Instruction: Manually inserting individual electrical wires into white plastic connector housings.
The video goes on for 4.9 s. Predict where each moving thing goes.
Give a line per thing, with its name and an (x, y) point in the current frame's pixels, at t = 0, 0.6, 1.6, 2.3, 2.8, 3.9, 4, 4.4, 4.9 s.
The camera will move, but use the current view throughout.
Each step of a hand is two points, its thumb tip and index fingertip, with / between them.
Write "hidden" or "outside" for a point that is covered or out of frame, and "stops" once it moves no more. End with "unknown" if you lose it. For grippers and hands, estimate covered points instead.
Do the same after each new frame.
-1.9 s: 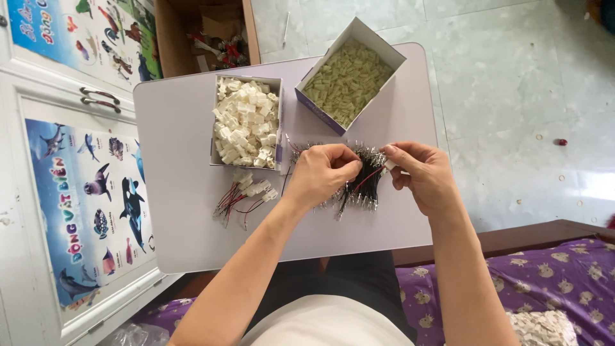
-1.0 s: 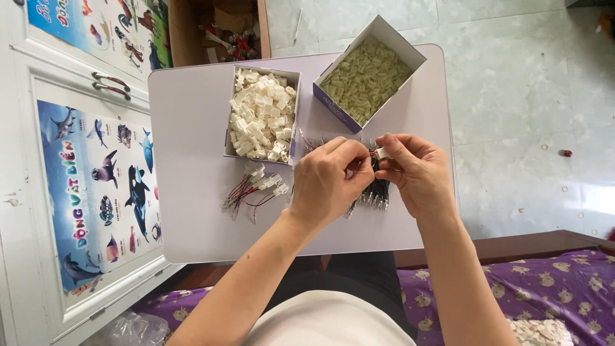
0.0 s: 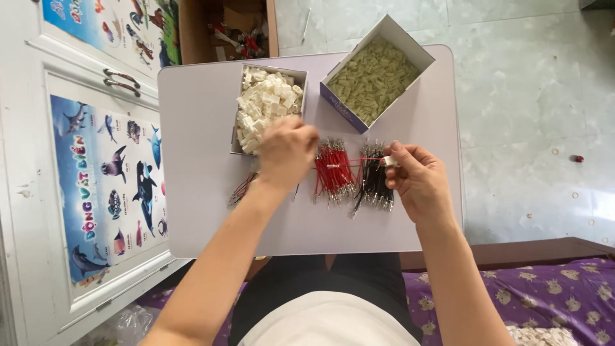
white plastic connector housing: (390, 161) (391, 162) (386, 146) (374, 129) (361, 141) (325, 172) (261, 171) hidden hidden
short red wire: (366, 161) (371, 167) (362, 149) (363, 154) hidden hidden hidden hidden hidden
short black wire: (368, 166) (372, 173) (363, 153) hidden hidden hidden hidden hidden hidden
left hand: (316, 138)/(311, 139) (353, 101)/(357, 99) (359, 102)/(357, 95) (362, 125)/(364, 119) (357, 136)/(361, 124) (309, 178)/(316, 164) (251, 182)/(252, 171) (272, 183)/(269, 179) (313, 169)/(311, 170)
right hand: (398, 146)/(391, 151) (400, 147)/(391, 153) (392, 129)/(382, 135) (389, 127)/(382, 120) (369, 134)/(364, 133) (348, 157)/(342, 159) (338, 155)/(333, 154) (267, 129)/(267, 111) (297, 108)/(296, 101)

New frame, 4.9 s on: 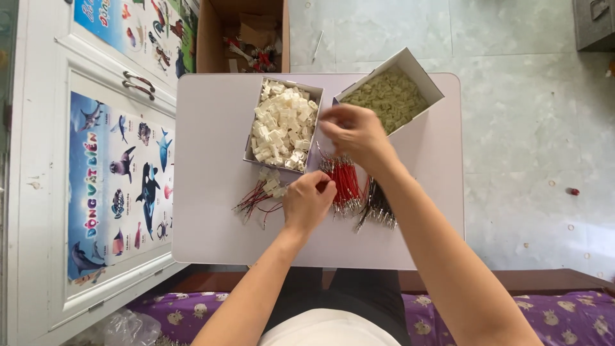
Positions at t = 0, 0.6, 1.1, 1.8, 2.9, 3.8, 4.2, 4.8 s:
white plastic connector housing: hidden (379, 174) (371, 179) (461, 192) (419, 184) (400, 186) (411, 183) (395, 168)
short red wire: hidden (360, 177) (363, 179) (432, 201) (403, 183) (392, 183) (387, 183) (381, 183)
short black wire: hidden hidden hidden hidden (407, 188) (394, 188) (389, 188) (382, 188)
left hand: (330, 183)/(327, 184) (354, 177)/(354, 178) (364, 180)/(362, 180) (390, 191)/(381, 189) (398, 191)/(389, 192) (392, 186)/(388, 186) (373, 116)/(379, 117) (390, 152)/(390, 143)
right hand: (322, 123)/(320, 117) (392, 162)/(379, 163) (381, 164)/(373, 170) (469, 177)/(461, 183) (428, 169)/(415, 176) (407, 172)/(397, 175) (419, 169)/(406, 174) (399, 152)/(390, 156)

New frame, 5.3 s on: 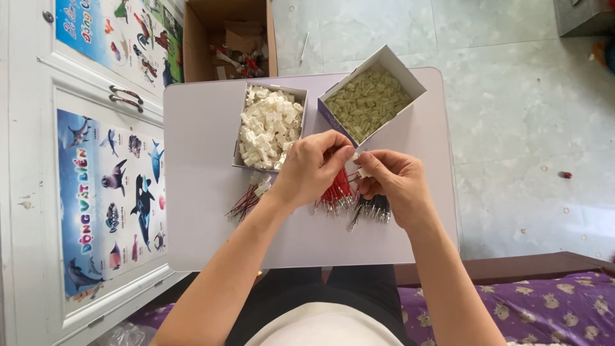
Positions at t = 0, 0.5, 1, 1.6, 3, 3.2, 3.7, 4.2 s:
left hand: (352, 151)/(349, 151) (349, 164)/(348, 156) (348, 168)/(347, 159) (350, 170)/(352, 159) (329, 167)/(322, 176) (325, 158)/(320, 166) stops
right hand: (367, 156)/(358, 162) (369, 151)/(359, 156) (373, 147)/(361, 153) (369, 150)/(359, 155) (358, 150)/(357, 139) (353, 158)/(350, 159) (336, 171)/(336, 166) (343, 176)/(340, 171)

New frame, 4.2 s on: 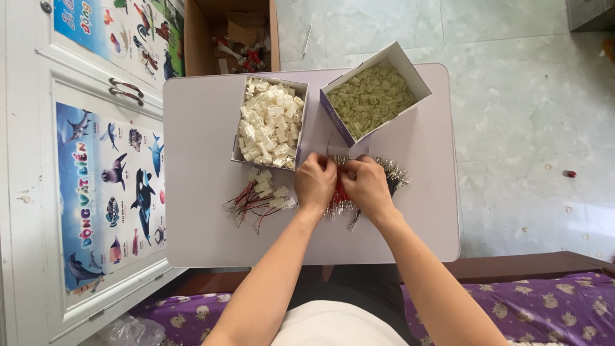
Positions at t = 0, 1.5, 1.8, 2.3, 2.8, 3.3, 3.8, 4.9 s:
white plastic connector housing: hidden (379, 171) (373, 171) (369, 173) (384, 177) (399, 182) (441, 176) (404, 162)
short red wire: hidden (357, 173) (362, 173) hidden hidden hidden (418, 177) (390, 163)
left hand: (331, 157)/(325, 162) (350, 175)/(348, 172) (356, 174)/(353, 171) (355, 174)/(353, 171) (376, 179)/(375, 176) (393, 180)/(393, 177) (384, 161)/(391, 163) (382, 172)/(379, 171)
right hand: (346, 174)/(343, 169) (395, 155)/(379, 154) (387, 155)/(372, 154) (383, 155)/(370, 154) (395, 162)/(381, 162) (415, 169)/(398, 165) (448, 166)/(438, 164) (417, 158)/(405, 149)

